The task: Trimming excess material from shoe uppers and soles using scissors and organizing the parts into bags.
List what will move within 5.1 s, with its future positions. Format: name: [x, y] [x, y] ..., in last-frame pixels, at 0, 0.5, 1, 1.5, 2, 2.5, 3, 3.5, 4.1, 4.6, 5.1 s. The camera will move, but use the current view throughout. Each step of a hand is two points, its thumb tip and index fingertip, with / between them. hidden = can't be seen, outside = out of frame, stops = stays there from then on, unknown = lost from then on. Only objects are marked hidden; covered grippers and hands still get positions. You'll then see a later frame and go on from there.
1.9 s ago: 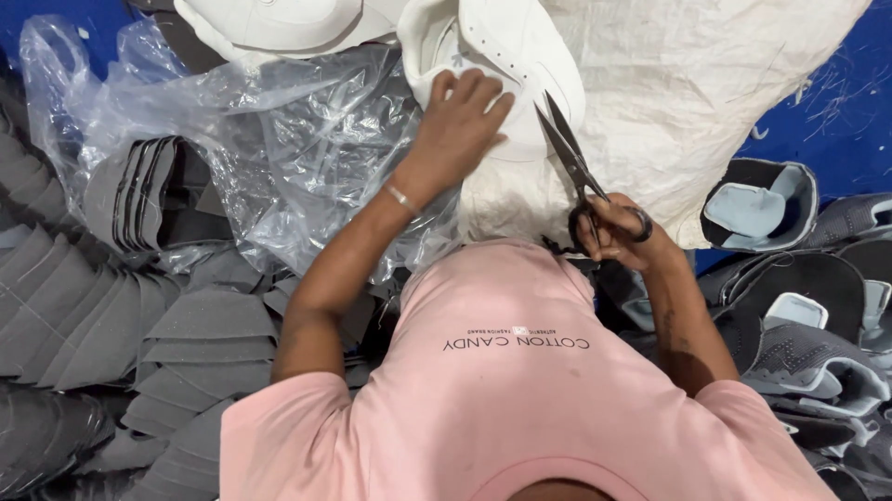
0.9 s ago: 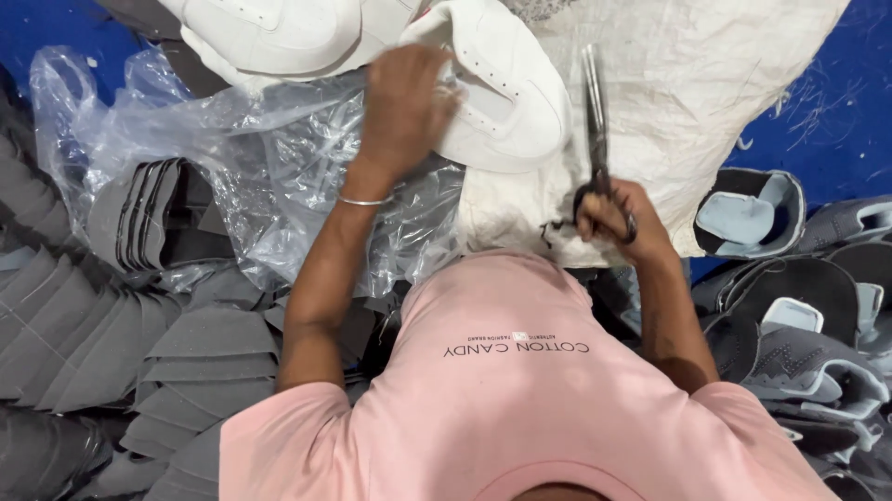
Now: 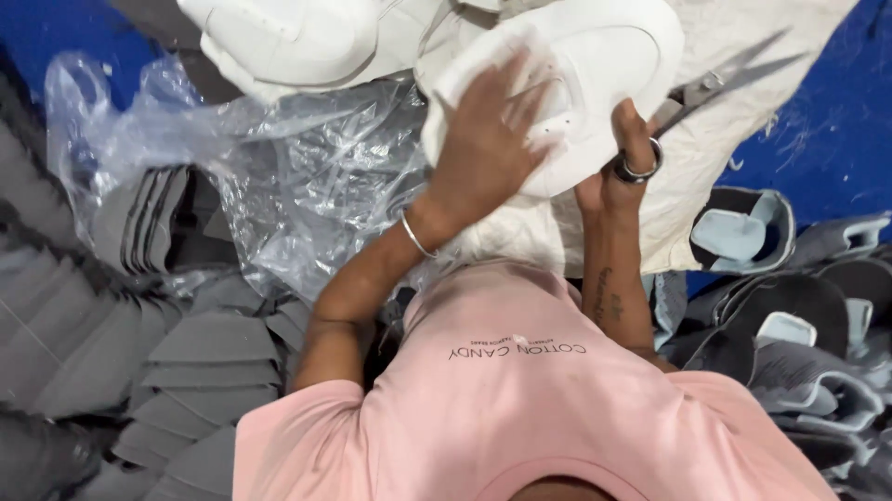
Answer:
large black-handled scissors: [697, 95] [718, 59] [691, 63] [560, 145] [556, 139] [608, 147] [703, 72] [678, 103] [597, 150] [672, 65] [716, 72]
white shoe upper with red heel patch: [557, 95] [557, 91] [528, 91] [452, 59] [459, 68] [474, 70] [553, 154] [469, 78] [429, 64] [520, 99] [568, 91]
left hand: [541, 142]/[551, 98] [556, 228]/[567, 217] [525, 156]/[503, 142] [495, 113]/[481, 91] [497, 128]/[487, 112] [499, 137]/[490, 119] [486, 124]/[477, 91] [432, 99]/[433, 85] [409, 90]/[403, 72] [437, 103]/[438, 84] [349, 161]/[332, 139]
right hand: [621, 114]/[613, 67] [656, 69]/[626, 31] [632, 82]/[619, 80] [570, 167]/[595, 174] [565, 160]/[604, 167] [576, 156]/[607, 163] [637, 125]/[608, 79] [616, 124]/[639, 131] [594, 171]/[627, 172] [602, 138]/[572, 69] [643, 121]/[629, 34]

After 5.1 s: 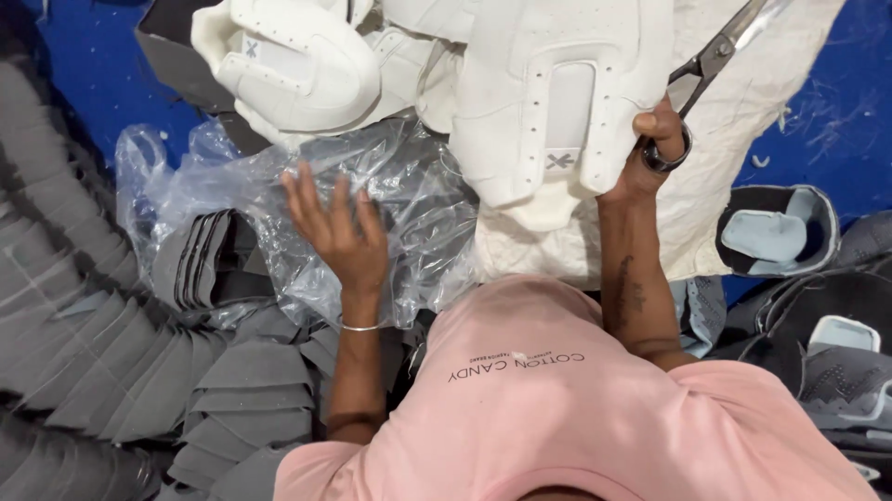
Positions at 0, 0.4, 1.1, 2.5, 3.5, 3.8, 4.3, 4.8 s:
large black-handled scissors: [711, 58] [717, 69] [740, 159] [600, 104] [712, 70] [631, 76] [613, 100] [575, 175]
white shoe upper with red heel patch: [560, 100] [601, 71] [433, 111] [499, 170] [508, 153] [533, 161] [482, 116] [474, 111]
left hand: [368, 194]/[350, 176] [425, 170]/[425, 151] [364, 155]/[393, 139] [403, 168]/[436, 172] [439, 154]/[470, 166] [416, 121]/[454, 109] [425, 140]/[426, 125] [426, 159]/[407, 126]
right hand: [641, 119]/[614, 36] [652, 106]/[644, 40] [622, 173]/[658, 149] [667, 81]/[704, 88] [649, 89]/[634, 95] [578, 127]/[599, 110] [587, 112]/[624, 104] [602, 184]/[638, 188]

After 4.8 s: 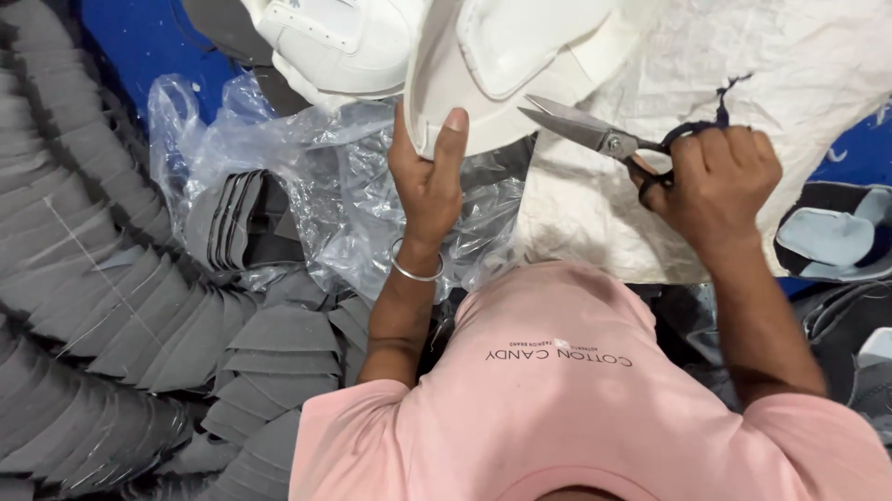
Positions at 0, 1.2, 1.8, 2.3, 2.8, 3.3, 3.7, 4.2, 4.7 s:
large black-handled scissors: [616, 142] [597, 156] [594, 153] [790, 70] [754, 71] [784, 38] [738, 68] [619, 146] [593, 168]
white shoe upper with red heel patch: [513, 63] [548, 68] [529, 63] [624, 99] [547, 81] [615, 83] [593, 153] [537, 122] [543, 129]
left hand: [456, 116]/[436, 77] [455, 97]/[461, 70] [440, 99]/[450, 77] [498, 162]/[521, 144] [478, 132]/[471, 96] [502, 163]/[523, 128] [605, 115]/[609, 94] [503, 49]/[503, 57] [524, 73]/[526, 71]
right hand: [644, 153]/[686, 160] [607, 170]/[660, 162] [607, 171]/[635, 180] [762, 132]/[687, 65] [700, 128]/[665, 125] [660, 123]/[668, 40] [628, 151]/[626, 86] [616, 197]/[622, 192] [653, 187]/[612, 228]

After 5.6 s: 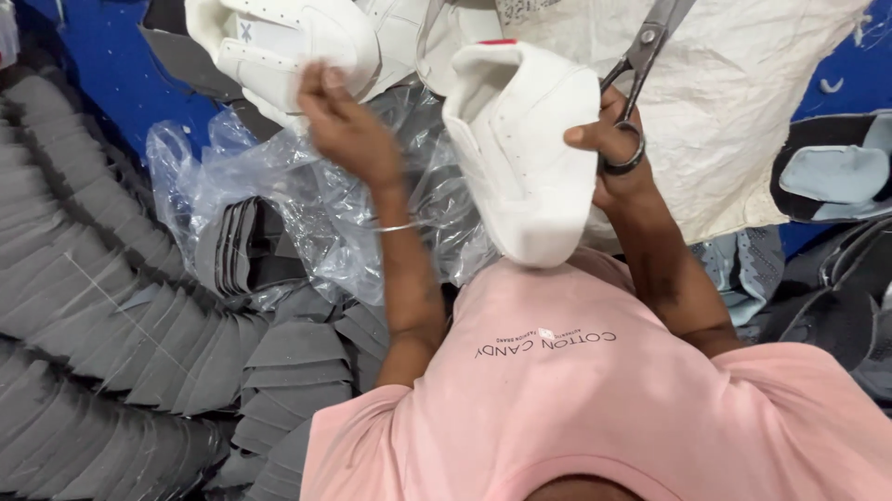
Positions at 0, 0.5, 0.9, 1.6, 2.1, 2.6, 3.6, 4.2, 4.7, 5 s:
large black-handled scissors: [641, 53] [681, 130] [609, 137] [625, 123] [613, 120] [626, 71] [669, 30] [648, 7] [464, 67] [519, 4]
white shoe upper with red heel patch: [527, 150] [532, 112] [467, 97] [486, 105] [479, 99] [485, 143] [356, 124] hidden hidden hidden
left hand: [341, 80]/[324, 67] [467, 157]/[478, 117] [523, 167]/[495, 131] [530, 176]/[506, 148] [522, 167]/[498, 133] [441, 92]/[430, 55] [356, 92]/[336, 68] [355, 6]/outside [368, 14]/outside [380, 19]/outside
right hand: [574, 136]/[545, 89] [572, 174]/[584, 118] [613, 133]/[672, 110] [636, 137]/[705, 119] [644, 121]/[686, 133] [573, 156]/[560, 115] [614, 91]/[590, 122] [587, 86]/[577, 108] [448, 123]/[460, 133] [491, 71]/[514, 77]

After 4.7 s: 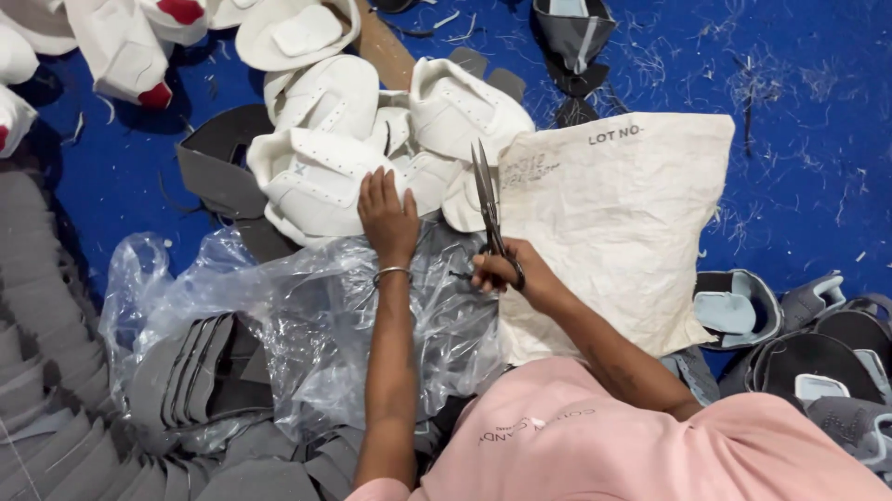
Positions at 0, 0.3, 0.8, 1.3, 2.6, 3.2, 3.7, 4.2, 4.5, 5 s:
large black-handled scissors: [491, 220] [521, 191] [536, 220] [527, 221] [746, 224] hidden hidden [760, 109] [746, 82] [803, 102]
white woven sack marked LOT NO: [610, 234] [610, 234] [610, 234] [610, 234] [621, 280] [647, 265] [638, 285] [622, 285] [629, 287] [646, 298]
left hand: [407, 192]/[389, 172] [414, 197]/[398, 176] [405, 191]/[392, 171] [400, 189]/[387, 167] [568, 248]/[555, 185] [627, 235]/[624, 178] [681, 274]/[691, 196] [696, 262]/[708, 176] [569, 182]/[569, 150] [473, 205]/[465, 193]
right hand: [478, 255]/[482, 266] [501, 229]/[515, 235] [517, 242]/[522, 258] [510, 247]/[516, 260] [743, 223]/[725, 219] unknown

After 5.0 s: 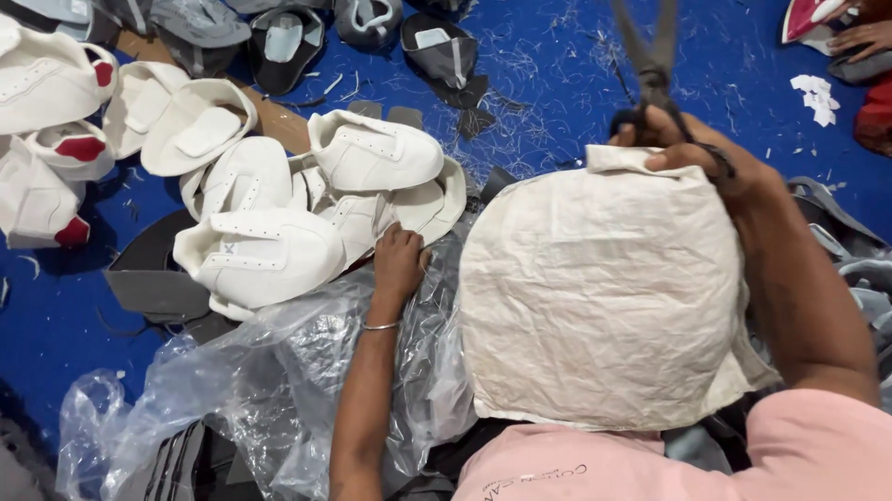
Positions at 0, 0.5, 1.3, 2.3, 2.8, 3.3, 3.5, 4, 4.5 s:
large black-handled scissors: [654, 86] [622, 79] [607, 13] [470, 126] [474, 120] [469, 133] [458, 110] [460, 117] [479, 150]
white woven sack marked LOT NO: [599, 292] [585, 288] [574, 250] [591, 228] stops
left hand: [429, 252]/[418, 243] [428, 251]/[419, 243] [427, 246]/[420, 245] [423, 232]/[420, 233] [425, 233]/[422, 234] [426, 231]/[422, 236] [438, 244]/[436, 252] [420, 214]/[393, 185] [432, 242]/[395, 209]
right hand: [651, 170]/[619, 137] [623, 161]/[598, 131] [581, 57]/[598, 59] [456, 141]/[457, 171] [463, 142]/[468, 171] [465, 142]/[465, 168] [460, 131]/[458, 163] [463, 130]/[452, 157] [489, 134]/[470, 157]

